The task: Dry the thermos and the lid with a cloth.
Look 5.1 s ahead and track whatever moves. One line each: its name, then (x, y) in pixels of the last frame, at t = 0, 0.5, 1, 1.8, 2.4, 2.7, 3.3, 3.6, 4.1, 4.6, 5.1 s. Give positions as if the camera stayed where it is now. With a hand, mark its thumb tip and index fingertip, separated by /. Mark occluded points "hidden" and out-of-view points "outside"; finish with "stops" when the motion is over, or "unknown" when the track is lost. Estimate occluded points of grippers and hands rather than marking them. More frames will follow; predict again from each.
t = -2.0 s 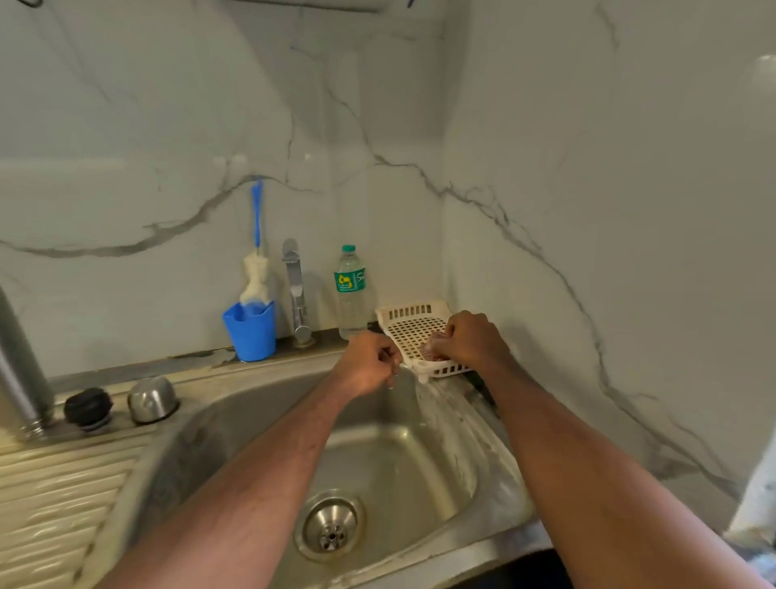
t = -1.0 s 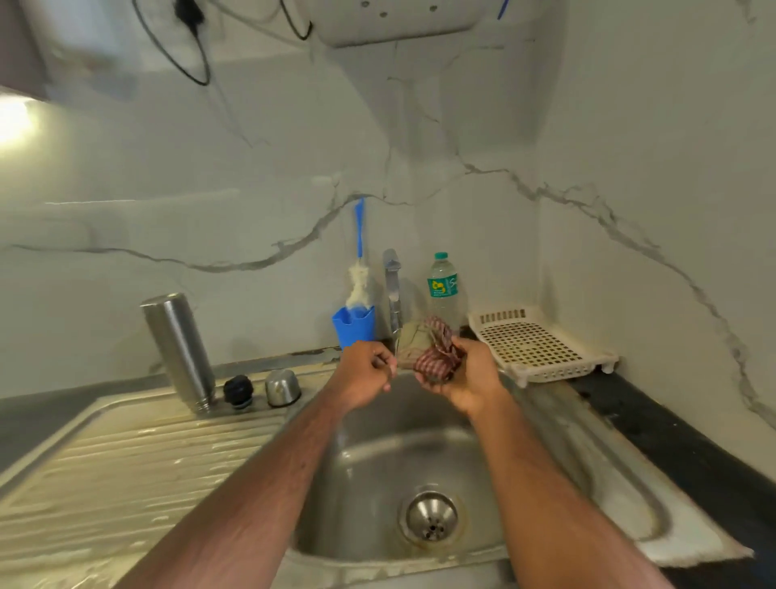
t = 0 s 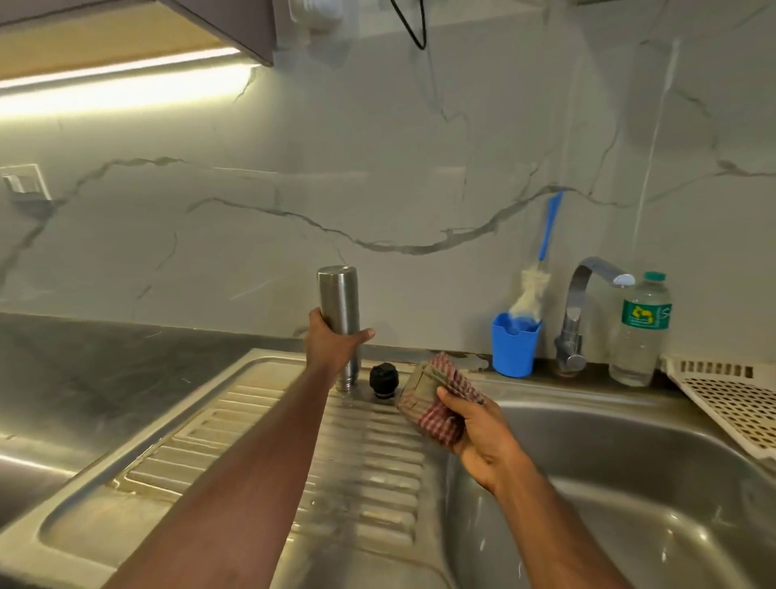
red checkered cloth: (435, 397) (448, 396) (705, 440) (634, 407) (625, 406) (647, 381) (552, 402) (588, 395) (645, 395) (617, 392) (576, 388)
stainless steel thermos: (341, 323) (331, 308) (577, 432) (565, 465) (557, 466) (575, 452) (523, 415) (545, 425) (571, 454) (560, 450) (539, 428)
left hand: (373, 334)/(331, 312) (364, 325)/(320, 293) (602, 502)/(567, 421) (599, 506)/(571, 439) (601, 497)/(566, 438) (631, 486)/(577, 412) (522, 381)/(529, 383) (536, 389)/(554, 388) (614, 448)/(582, 410) (593, 433)/(560, 410) (568, 400)/(554, 396)
right hand: (436, 397)/(433, 384) (451, 395)/(450, 386) (704, 429)/(699, 409) (634, 427)/(619, 391) (627, 417)/(616, 382) (640, 399)/(629, 372) (542, 432)/(558, 372) (576, 427)/(565, 407) (633, 399)/(615, 381) (602, 399)/(606, 371) (560, 411)/(573, 367)

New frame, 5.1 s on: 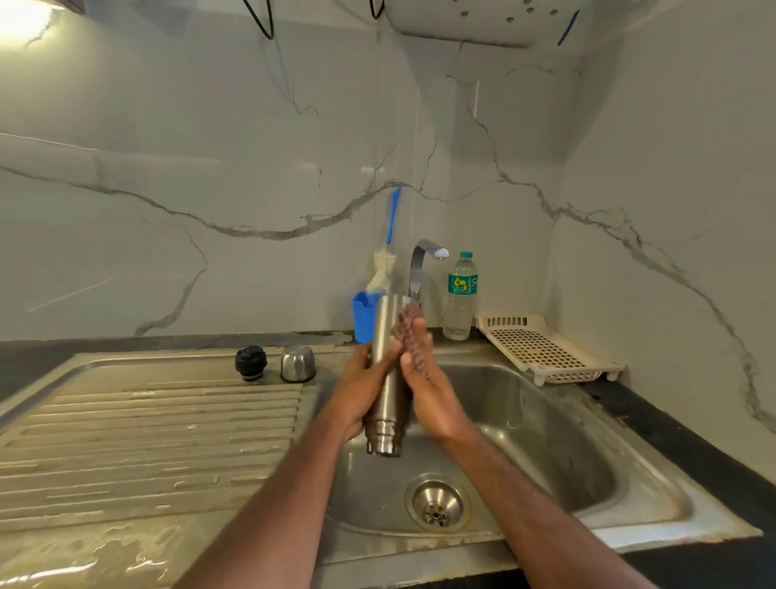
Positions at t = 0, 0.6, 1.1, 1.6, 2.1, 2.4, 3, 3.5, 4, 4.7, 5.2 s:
red checkered cloth: (410, 333) (450, 343) (426, 324) (398, 345) (448, 328) (418, 332) (438, 315) (394, 360) (376, 359) (417, 368) (425, 363)
stainless steel thermos: (389, 374) (406, 375) (394, 387) (385, 379) (402, 389) (392, 377) (402, 386) (342, 348) (330, 338) (340, 322) (344, 326)
left hand: (405, 343)/(398, 347) (404, 349)/(414, 355) (398, 348)/(412, 371) (387, 338)/(392, 348) (424, 356)/(411, 354) (397, 340)/(403, 353) (406, 343)/(416, 363) (327, 314)/(345, 333) (309, 312)/(333, 330) (365, 323)/(340, 309) (374, 333)/(349, 317)
right hand: (399, 351)/(408, 319) (438, 339)/(427, 330) (413, 333)/(432, 294) (393, 366)/(399, 321) (436, 334)/(436, 314) (411, 339)/(415, 315) (427, 328)/(436, 303) (386, 369)/(376, 348) (342, 400)/(369, 328) (391, 364)/(395, 342) (408, 358)/(407, 343)

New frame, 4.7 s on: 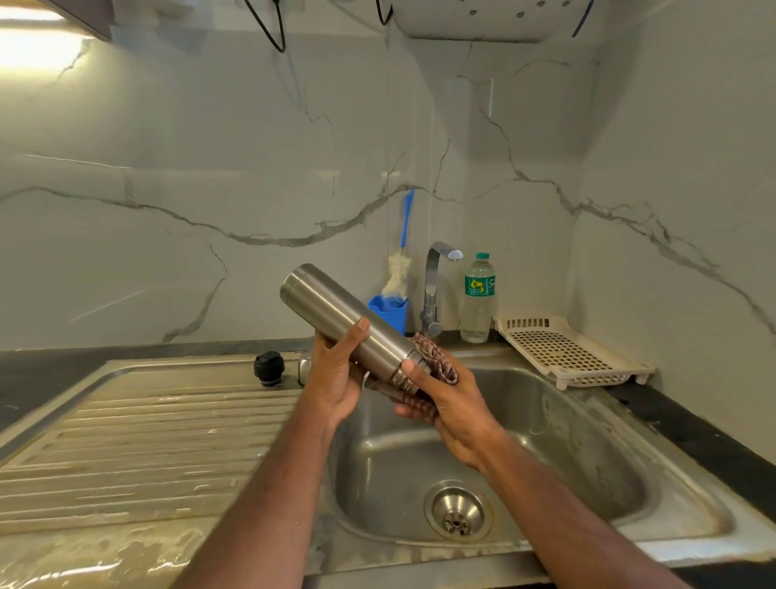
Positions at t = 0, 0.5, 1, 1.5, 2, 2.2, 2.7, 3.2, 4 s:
red checkered cloth: (430, 372) (439, 367) (442, 378) (448, 350) (444, 349) (412, 352) (399, 368) (422, 338) (442, 367)
stainless steel thermos: (353, 327) (358, 330) (367, 331) (389, 355) (416, 380) (400, 380) (378, 362) (402, 371) (413, 370)
left hand: (377, 327)/(354, 313) (386, 337)/(362, 321) (383, 330)/(353, 315) (401, 337)/(377, 329) (408, 340)/(408, 331) (407, 333)/(402, 325) (372, 326)/(380, 321) (408, 330)/(404, 327) (430, 355)/(405, 324)
right hand: (403, 368)/(409, 346) (421, 361)/(421, 346) (411, 388)/(419, 363) (437, 357)/(440, 334) (427, 355)/(429, 336) (403, 363)/(417, 321) (393, 387)/(405, 336) (412, 347)/(425, 309) (437, 354)/(420, 351)

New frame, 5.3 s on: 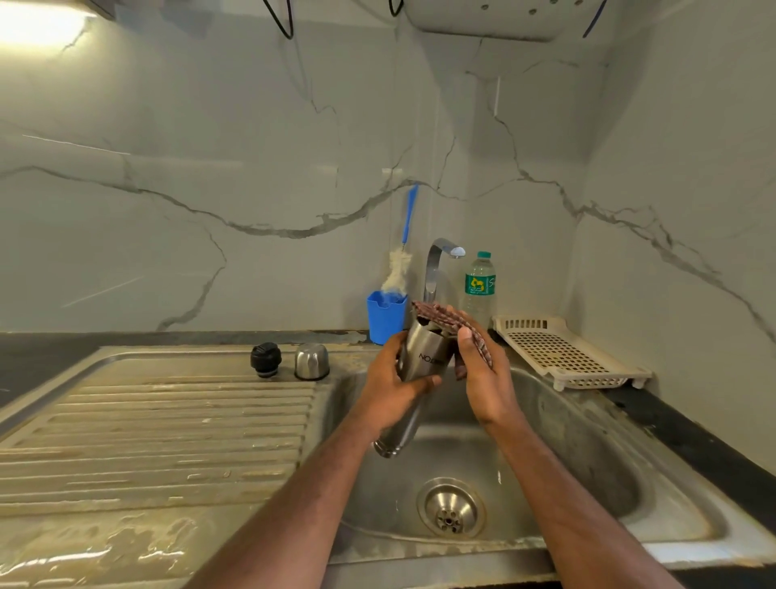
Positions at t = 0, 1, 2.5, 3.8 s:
red checkered cloth: (456, 327) (445, 358) (460, 374) (252, 413)
stainless steel thermos: (415, 379) (403, 355) (389, 329) (63, 424)
left hand: (442, 377)/(419, 334) (416, 348)/(391, 333) (400, 334)/(365, 311) (84, 456)/outside
right hand: (461, 327)/(449, 310) (412, 395)/(429, 331) (438, 356)/(435, 354) (254, 407)/(248, 391)

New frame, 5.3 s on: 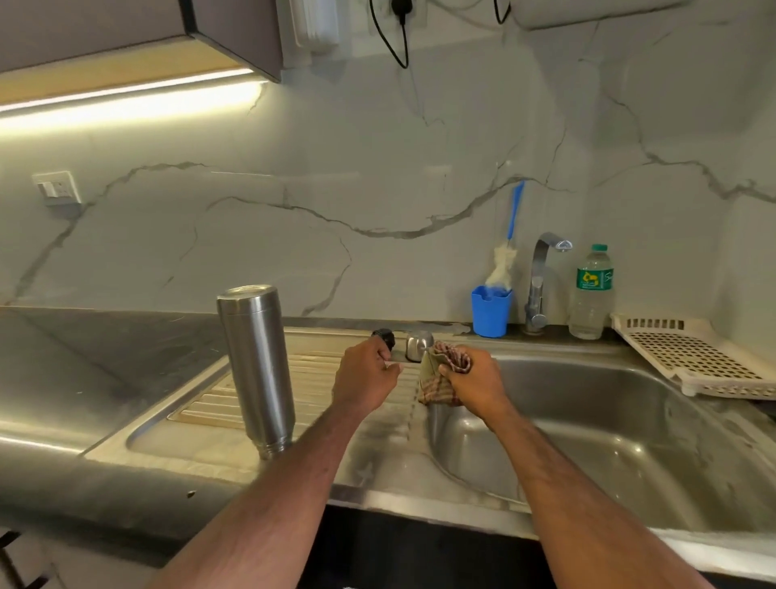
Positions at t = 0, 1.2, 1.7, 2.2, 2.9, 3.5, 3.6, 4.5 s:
red checkered cloth: (440, 372) (453, 358) (504, 342) (471, 351) (475, 353) (485, 356) (477, 341) (485, 339)
black thermos stopper lid: (383, 338) (393, 328) (472, 366) (458, 365) (460, 366) (460, 348) (460, 359) (464, 350)
left hand: (403, 367)/(390, 359) (409, 333)/(387, 324) (491, 387)/(469, 356) (483, 383)/(475, 360) (484, 386)/(483, 372) (480, 355)/(461, 339) (487, 371)/(473, 350) (463, 337)/(469, 346)
right hand: (440, 364)/(439, 352) (455, 342)/(454, 341) (487, 342)/(484, 340) (465, 356)/(455, 346) (469, 353)/(458, 348) (485, 342)/(475, 340) (475, 343)/(467, 337) (477, 336)/(468, 325)

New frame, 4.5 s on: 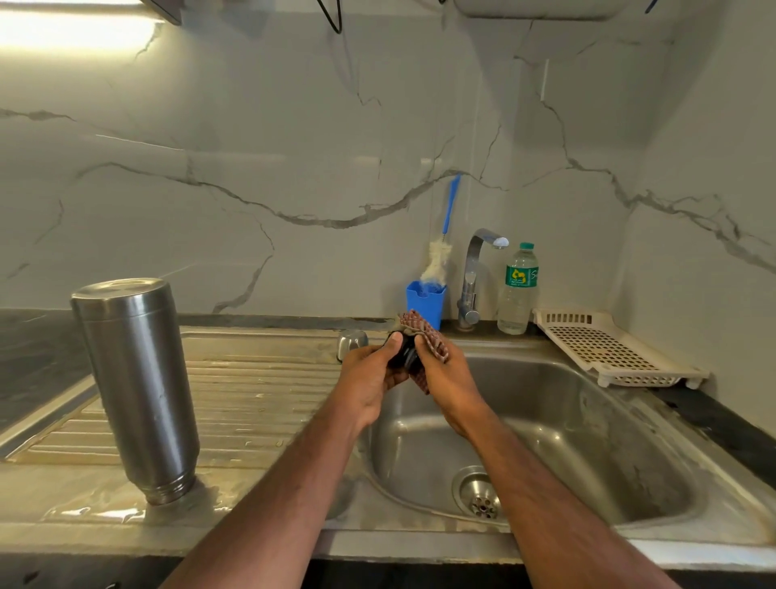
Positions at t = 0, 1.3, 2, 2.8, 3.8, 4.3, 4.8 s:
red checkered cloth: (424, 340) (452, 354) (439, 331) (440, 348) (476, 357) (421, 344) (435, 368)
black thermos stopper lid: (403, 352) (402, 352) (409, 363) (382, 324) (411, 348) (404, 361) (406, 348)
left hand: (401, 338)/(407, 347) (406, 361)/(398, 326) (425, 369)/(415, 357) (372, 317)/(378, 324) (417, 358)/(401, 339) (415, 355)/(412, 344) (418, 364)/(408, 330)
right hand: (416, 337)/(407, 325) (449, 347)/(448, 343) (428, 345)/(432, 322) (432, 349)/(436, 336) (470, 356)/(469, 348) (417, 347)/(407, 348) (429, 356)/(416, 347)

